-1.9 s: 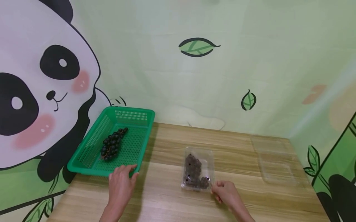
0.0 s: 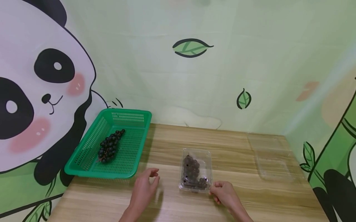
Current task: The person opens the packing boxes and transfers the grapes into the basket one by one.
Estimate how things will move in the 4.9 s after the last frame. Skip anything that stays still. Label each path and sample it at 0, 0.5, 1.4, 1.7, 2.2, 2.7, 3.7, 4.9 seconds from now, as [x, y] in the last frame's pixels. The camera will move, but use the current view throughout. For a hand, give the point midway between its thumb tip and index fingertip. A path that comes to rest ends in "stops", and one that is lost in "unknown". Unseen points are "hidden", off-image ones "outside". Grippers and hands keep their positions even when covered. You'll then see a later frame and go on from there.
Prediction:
clear plastic clamshell box of red grapes: [196, 170] [196, 170] [196, 170] [197, 171] [198, 174] [198, 175] [198, 178] [198, 179]
left hand: [158, 169] [173, 173] [179, 179] [179, 180] [178, 177] [176, 174] [174, 172] [174, 170]
right hand: [205, 185] [205, 184] [206, 186] [206, 186] [204, 190] [199, 194] [211, 178] [214, 169]

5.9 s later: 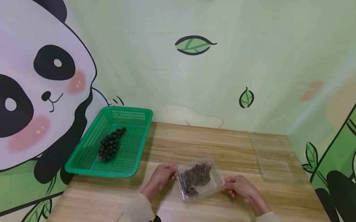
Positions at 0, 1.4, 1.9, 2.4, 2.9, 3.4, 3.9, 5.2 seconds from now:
left hand: [176, 163] [177, 159] [177, 157] [175, 161] [173, 167] [173, 176] stops
right hand: [216, 180] [213, 188] [212, 188] [212, 188] [211, 189] [211, 189] [211, 189] [215, 183]

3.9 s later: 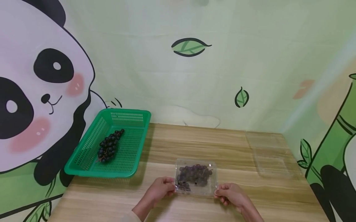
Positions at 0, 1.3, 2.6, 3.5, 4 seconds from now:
right hand: [209, 187] [213, 181] [183, 175] [173, 177] [173, 179]

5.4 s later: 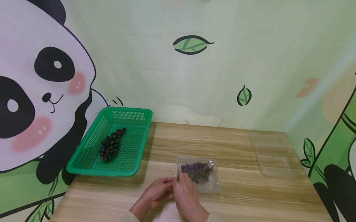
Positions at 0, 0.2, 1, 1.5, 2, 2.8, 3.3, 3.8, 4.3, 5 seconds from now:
right hand: [173, 180] [175, 179] [176, 179] [176, 179] [175, 180] [175, 176] [179, 172] [188, 171] [191, 172] [202, 172]

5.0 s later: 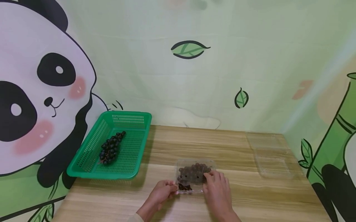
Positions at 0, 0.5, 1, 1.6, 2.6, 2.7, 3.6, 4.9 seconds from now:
right hand: [202, 174] [203, 175] [205, 176] [210, 175] [210, 155] [210, 154] [209, 152] [208, 155]

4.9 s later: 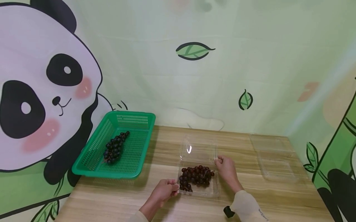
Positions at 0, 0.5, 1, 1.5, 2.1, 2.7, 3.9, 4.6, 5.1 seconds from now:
right hand: [211, 157] [211, 156] [211, 159] [211, 159] [211, 158] [213, 159] [212, 172] stops

